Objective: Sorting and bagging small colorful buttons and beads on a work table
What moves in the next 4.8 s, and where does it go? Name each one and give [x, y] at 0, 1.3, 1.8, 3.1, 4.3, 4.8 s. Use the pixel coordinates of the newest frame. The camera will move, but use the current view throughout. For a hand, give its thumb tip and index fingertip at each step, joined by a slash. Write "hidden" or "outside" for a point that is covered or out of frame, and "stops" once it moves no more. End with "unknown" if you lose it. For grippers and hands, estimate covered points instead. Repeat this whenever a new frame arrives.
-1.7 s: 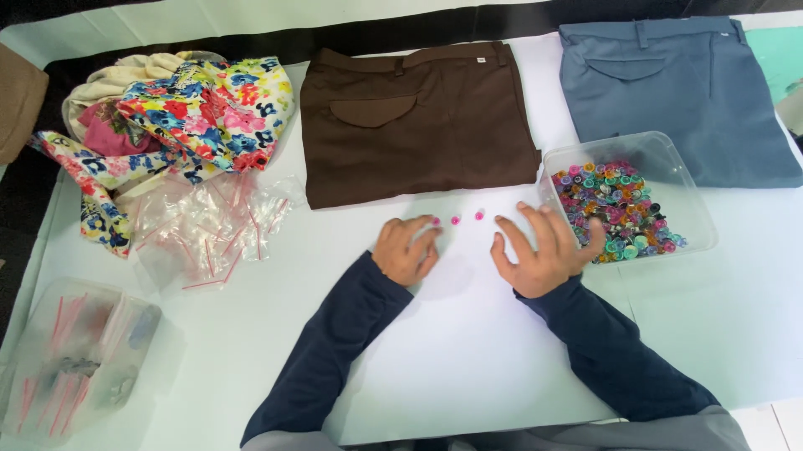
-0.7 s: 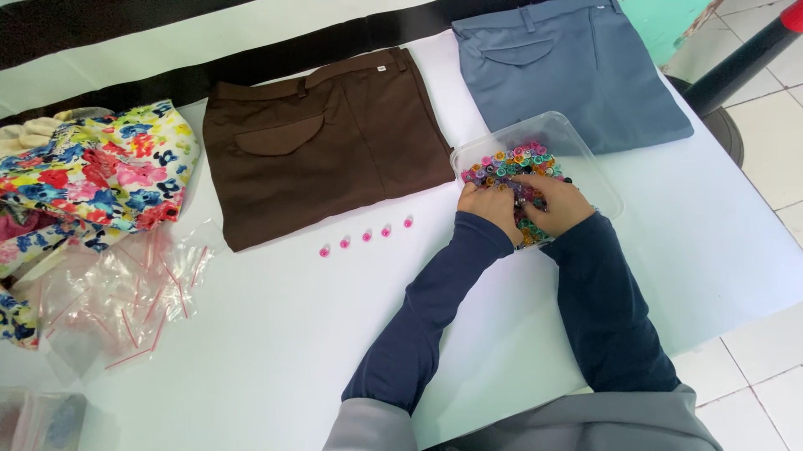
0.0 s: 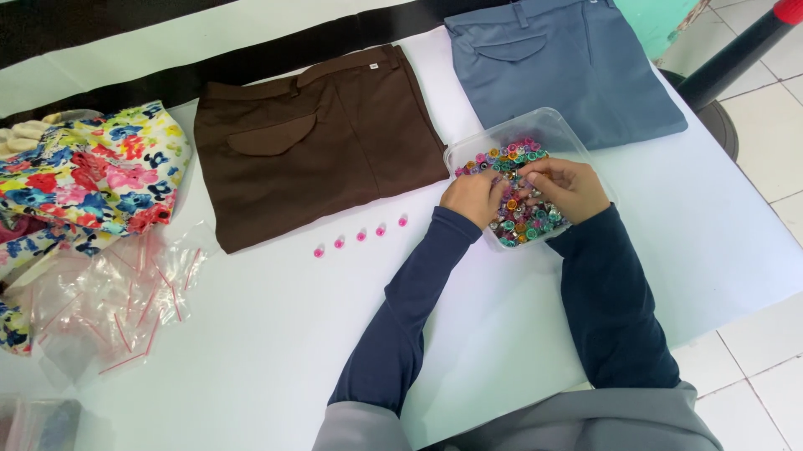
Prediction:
pink translucent button: hidden hidden [514, 177] [383, 258] [388, 254] [388, 254]
left hand: [504, 184]/[499, 181] [523, 209]/[518, 185] [514, 186]/[515, 168] [381, 260]/[382, 254] [493, 196]/[491, 198] [497, 195]/[491, 194]
right hand: [529, 176]/[521, 168] [520, 183]/[525, 145] [508, 178]/[519, 156] [392, 265]/[387, 255] [514, 192]/[508, 179] [513, 184]/[514, 178]

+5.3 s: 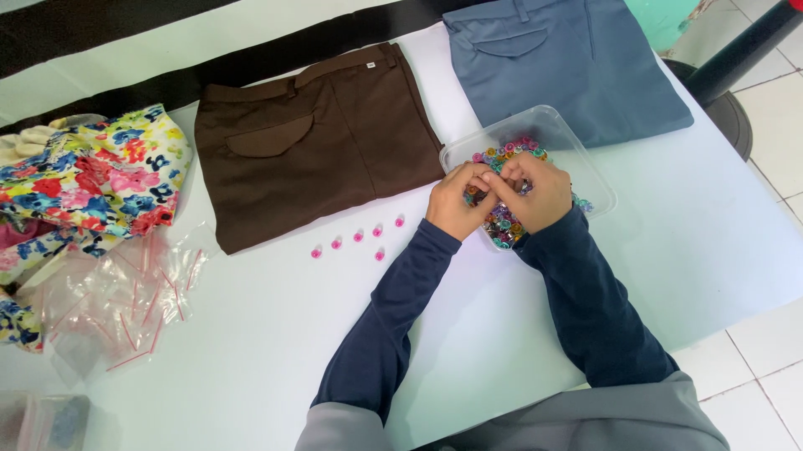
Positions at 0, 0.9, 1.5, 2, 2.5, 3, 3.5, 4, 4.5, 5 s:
pink translucent button: [484, 177] [353, 270] [362, 259] [359, 262] [355, 266] stops
left hand: [496, 188]/[494, 178] [360, 277]/[353, 270] [364, 268]/[358, 252] [351, 269]/[349, 269] [357, 269]/[349, 267] [358, 268]/[348, 263] [361, 272]/[354, 265] [362, 277]/[351, 263] [307, 332]/[288, 312] [185, 315]/[153, 302]
right hand: [484, 174]/[503, 179] [382, 289]/[369, 265] [370, 261]/[366, 252] [373, 266]/[375, 253] [374, 267]/[375, 255] [376, 266]/[377, 254] [374, 267]/[377, 253] [367, 274]/[365, 250] [315, 344]/[307, 333] [200, 312]/[170, 294]

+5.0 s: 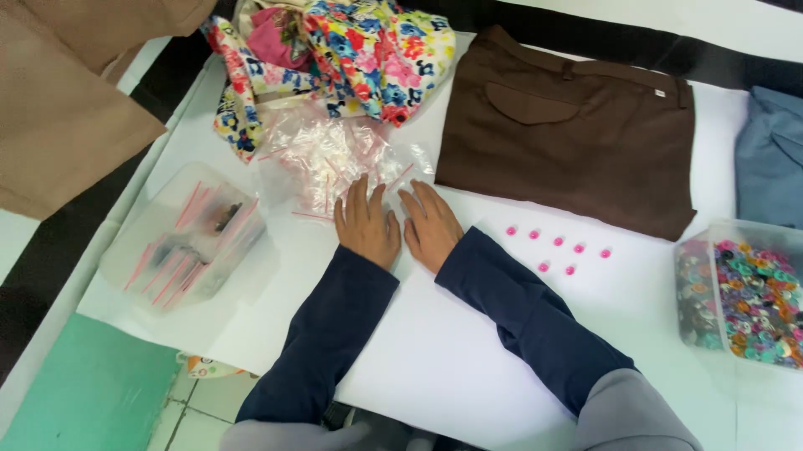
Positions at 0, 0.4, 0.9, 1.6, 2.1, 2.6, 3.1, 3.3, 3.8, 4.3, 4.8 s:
small clear zip bag: [412, 164] [412, 164] [415, 166] [420, 175] [493, 232] [569, 225] [548, 219] [560, 229] [565, 229] [558, 258] [546, 252]
left hand: [391, 212]/[382, 187] [387, 181]/[376, 160] [387, 183]/[383, 182] [423, 204]/[418, 199] [451, 220]/[457, 206] [545, 238]/[546, 240] [543, 252]/[541, 246] [550, 252]/[544, 250] [551, 259]/[536, 249] [560, 273]/[571, 240] [560, 264]/[557, 228]
right hand: [408, 219]/[399, 190] [398, 184]/[392, 160] [401, 181]/[401, 177] [418, 196]/[402, 194] [506, 243]/[487, 263] [553, 262]/[558, 256] [571, 257]/[568, 261] [571, 257]/[570, 266] [584, 259]/[577, 268] [581, 261]/[561, 273] [561, 262]/[569, 249]

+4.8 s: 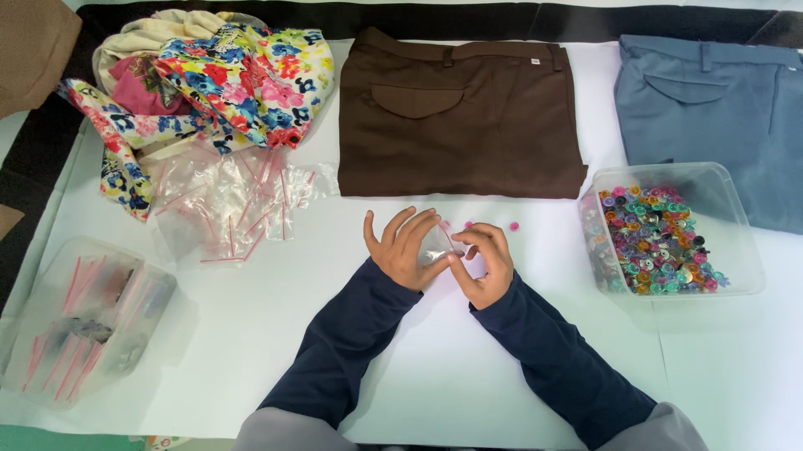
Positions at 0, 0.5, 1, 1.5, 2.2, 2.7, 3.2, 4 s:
pink translucent button: hidden hidden hidden [459, 255] [436, 251] [424, 250] hidden hidden
small clear zip bag: [438, 243] [439, 245] [437, 242] [411, 228] [437, 248] [406, 234] [399, 234] [429, 227]
left hand: [455, 251]/[440, 218] [458, 256]/[441, 221] [461, 253]/[444, 214] [441, 233]/[410, 198] [464, 274]/[454, 221] [390, 244]/[391, 198] [402, 240]/[383, 196] [452, 236]/[425, 202]
right hand: [450, 250]/[454, 236] [462, 248]/[457, 251] [464, 244]/[457, 249] [457, 259]/[451, 250] [465, 256]/[468, 241] [428, 270]/[436, 242] [435, 257]/[439, 240] [459, 249]/[453, 226]

